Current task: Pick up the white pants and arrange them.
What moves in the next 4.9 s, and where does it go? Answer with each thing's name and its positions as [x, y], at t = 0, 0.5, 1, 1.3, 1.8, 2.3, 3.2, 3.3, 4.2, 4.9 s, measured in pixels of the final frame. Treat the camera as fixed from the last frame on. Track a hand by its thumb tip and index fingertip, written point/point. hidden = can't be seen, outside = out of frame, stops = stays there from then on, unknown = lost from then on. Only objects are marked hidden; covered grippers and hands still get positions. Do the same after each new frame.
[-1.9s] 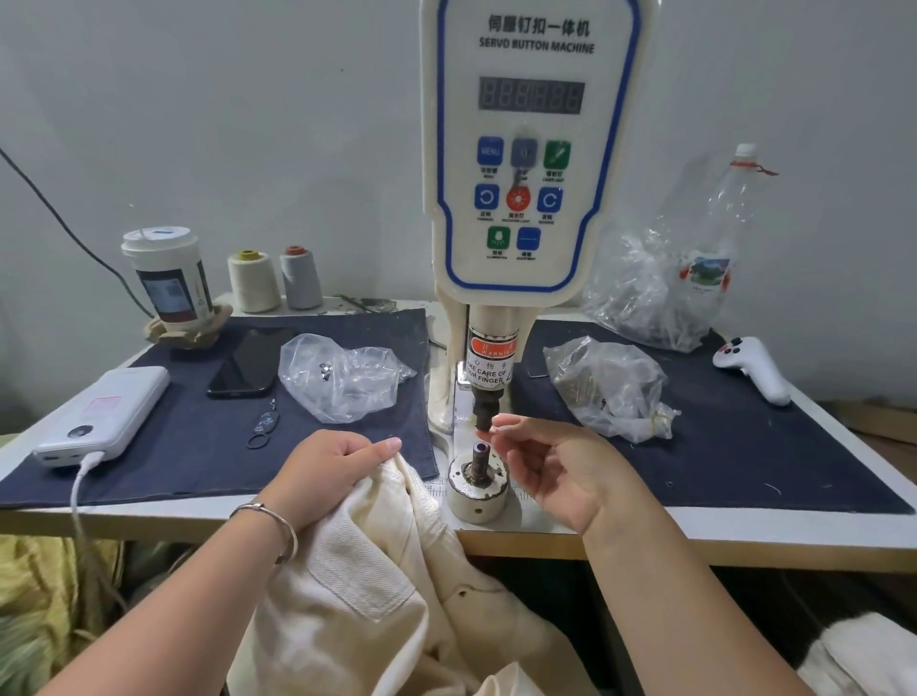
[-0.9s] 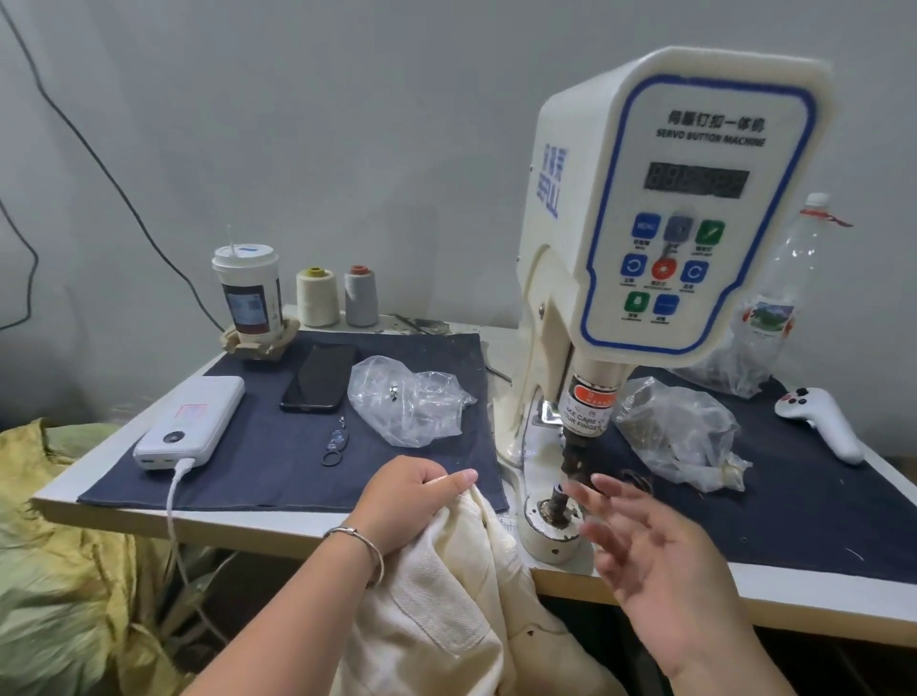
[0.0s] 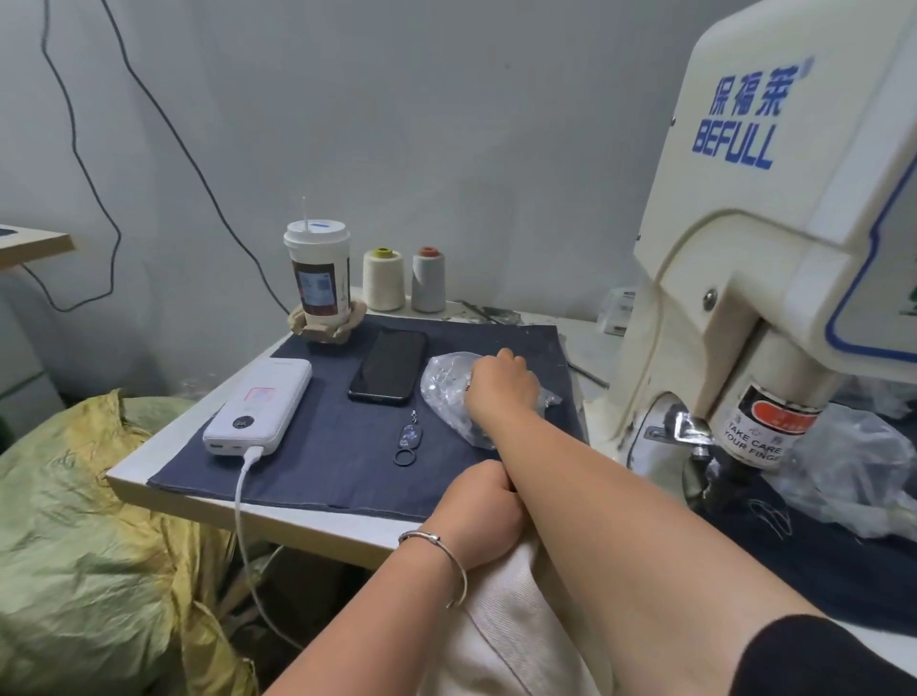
cream white pants: [516, 631] [522, 638] [521, 641] [523, 643] [518, 684] outside outside outside outside outside
left hand: [518, 494]/[520, 516] [518, 494]/[523, 514] [517, 495]/[520, 516] [522, 497]/[519, 517] [510, 486]/[515, 468] [569, 489]/[518, 510] stops
right hand: [482, 382]/[483, 368] [480, 382]/[466, 383] [477, 379]/[470, 376] [481, 376]/[477, 377] [500, 430]/[497, 432] [860, 543]/[852, 535] [816, 563]/[830, 569] [811, 559]/[828, 568] [696, 519]/[718, 518] [715, 526]/[717, 521]

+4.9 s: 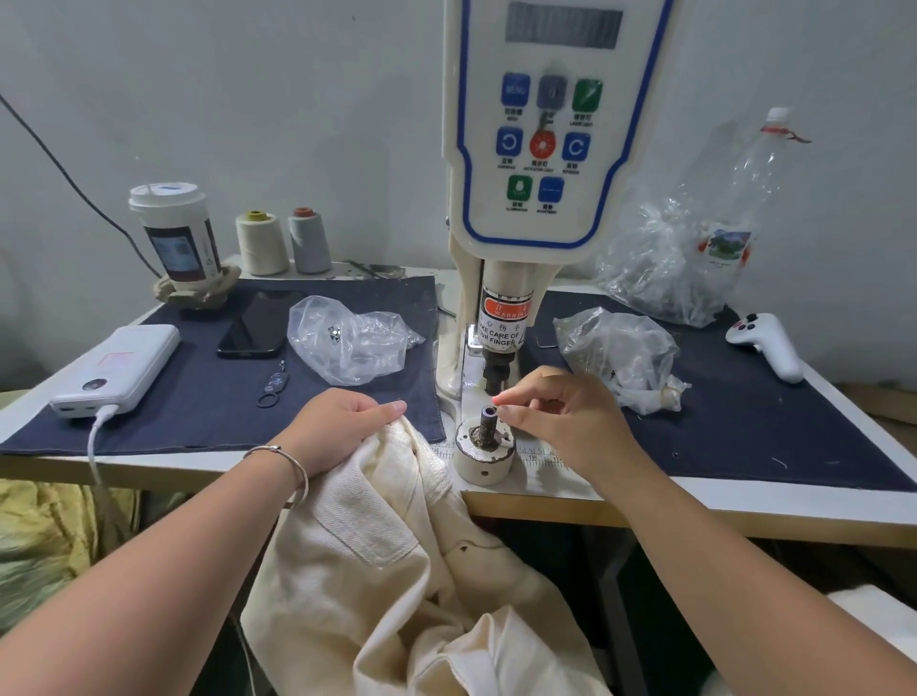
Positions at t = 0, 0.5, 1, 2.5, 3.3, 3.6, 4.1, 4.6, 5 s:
cream white pants: [408, 581] [440, 660] [475, 687] [551, 675] [490, 573] [483, 539] [473, 530] [473, 536] [468, 536]
left hand: [404, 401]/[350, 423] [479, 519]/[502, 539] [419, 574]/[461, 560] [477, 580]/[429, 570] [461, 437]/[458, 459] [454, 410]/[450, 433] [451, 411]/[449, 435] [443, 417]/[434, 446] [443, 416]/[435, 442]
right hand: [497, 410]/[493, 404] [490, 592]/[454, 460] [645, 645]/[576, 590] [615, 555]/[639, 552] [537, 430]/[538, 445] [523, 415]/[520, 428] [528, 425]/[526, 433] stops

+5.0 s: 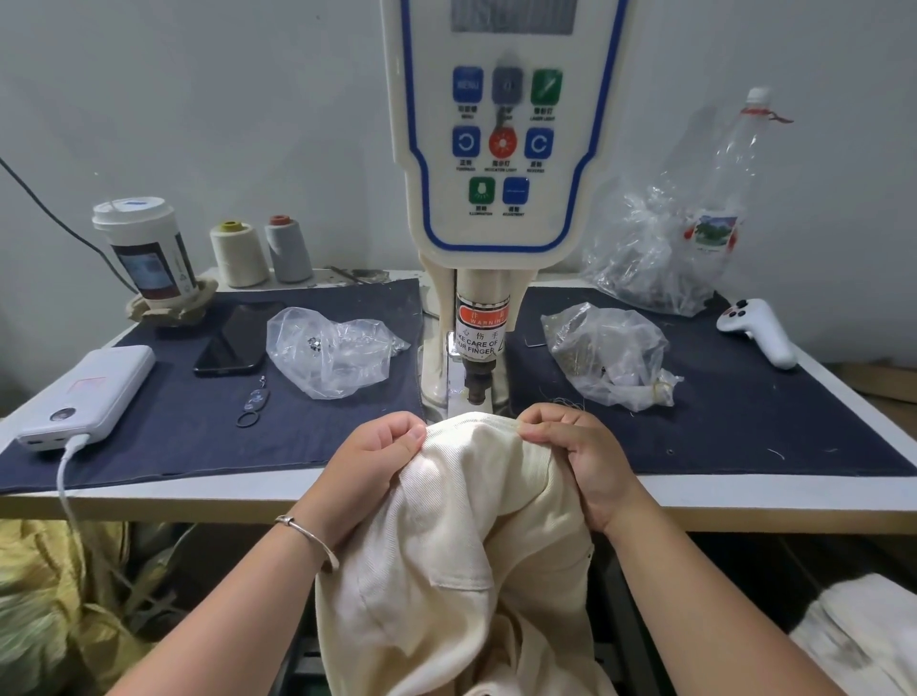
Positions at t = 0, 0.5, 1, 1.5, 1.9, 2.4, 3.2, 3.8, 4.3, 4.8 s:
cream white pants: [458, 552] [461, 550] [462, 570] outside [408, 687] outside outside [403, 572] [405, 557] [404, 553]
left hand: [426, 428]/[420, 456] [427, 430]/[418, 460] [418, 447]/[398, 473] [498, 605]/[495, 543] [224, 657]/[268, 616] [481, 692]/[498, 577] [338, 519]/[363, 504] [357, 448]/[375, 431] [367, 430]/[389, 426] [364, 438]/[382, 432]
right hand: [518, 435]/[517, 442] [520, 437]/[522, 443] [521, 452]/[525, 455] [441, 491]/[445, 493] [570, 670]/[537, 611] [552, 619]/[523, 600] [555, 580]/[535, 567] [668, 444]/[666, 436] [652, 456]/[653, 453] [652, 435]/[659, 448]

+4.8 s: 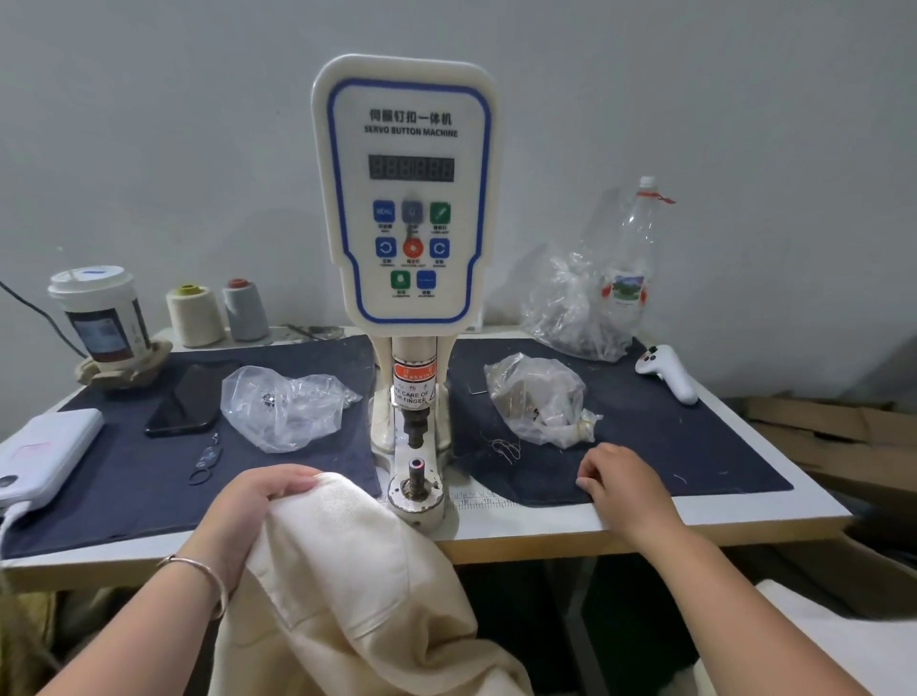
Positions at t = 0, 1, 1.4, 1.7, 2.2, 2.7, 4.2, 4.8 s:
cream white pants: [351, 596] [354, 598] [355, 609] [354, 612] [349, 611] [351, 608] [347, 590] [326, 611]
left hand: [313, 487]/[331, 481] [312, 486]/[330, 481] [309, 487]/[327, 483] [311, 485]/[328, 480] [311, 485]/[328, 480] [311, 485]/[328, 481] [310, 486]/[327, 486] [303, 480]/[294, 495]
right hand: [576, 469]/[581, 480] [579, 476]/[579, 482] [507, 451]/[506, 449] [449, 456]/[445, 447] [420, 458]/[420, 443] [434, 458]/[426, 443] [536, 420]/[545, 418] [261, 421]/[241, 423]

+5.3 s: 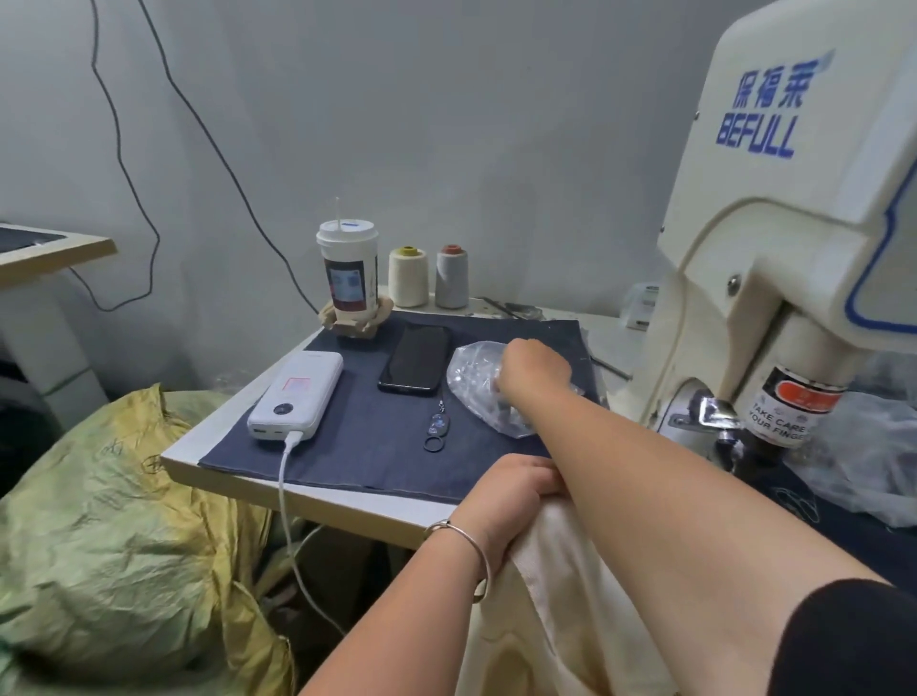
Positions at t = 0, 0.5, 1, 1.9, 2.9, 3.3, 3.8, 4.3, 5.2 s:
cream white pants: [552, 610] [555, 610] [555, 606] [567, 634] [618, 664] [612, 667] outside outside outside
left hand: [567, 491]/[598, 490] [560, 492]/[582, 497] [548, 496]/[563, 499] [550, 490]/[578, 494] [579, 500]/[595, 502] [577, 499]/[589, 499] [685, 583]/[688, 592] outside [824, 586]/[797, 619]
right hand: [504, 390]/[509, 375] [506, 398]/[497, 372] [505, 372]/[496, 373] [494, 354]/[499, 360] [721, 489]/[734, 496] [721, 495]/[735, 496] [865, 559]/[850, 563] outside outside

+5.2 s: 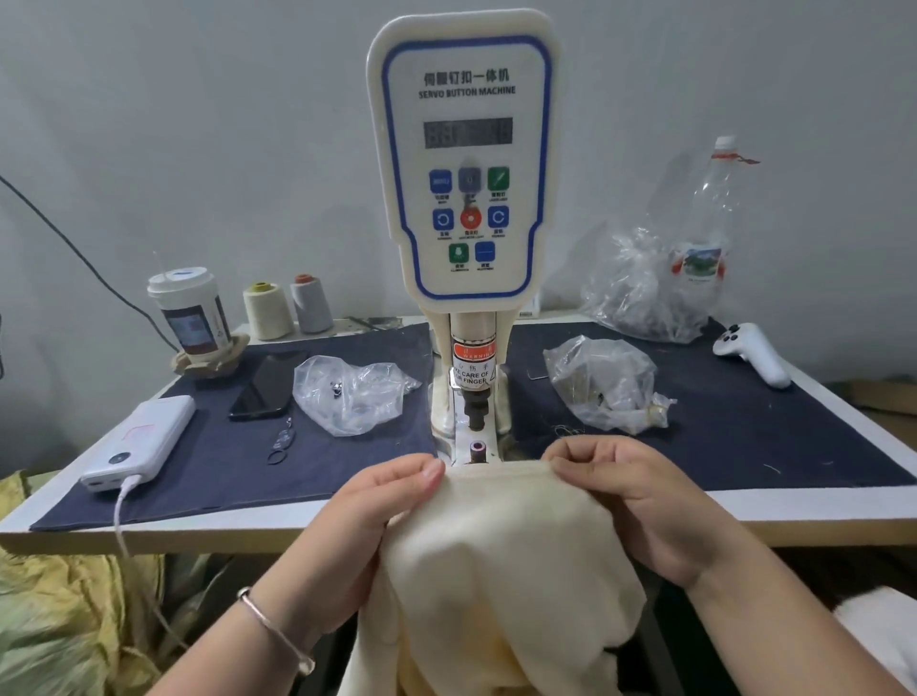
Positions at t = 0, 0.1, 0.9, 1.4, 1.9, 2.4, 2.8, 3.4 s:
cream white pants: [494, 581] [488, 566] [476, 562] [474, 568] [472, 571] [473, 574] [474, 575] [492, 654]
left hand: [454, 477]/[445, 506] [453, 463]/[448, 478] [437, 452]/[417, 472] [435, 456]/[415, 472] [429, 465]/[413, 478] [428, 467]/[410, 477] [432, 463]/[406, 474] [466, 650]/[487, 534]
right hand: [537, 477]/[546, 488] [530, 452]/[537, 466] [511, 445]/[510, 456] [511, 445]/[510, 454] [509, 448]/[510, 455] [512, 448]/[513, 459] [512, 446]/[514, 455] [525, 437]/[522, 445]

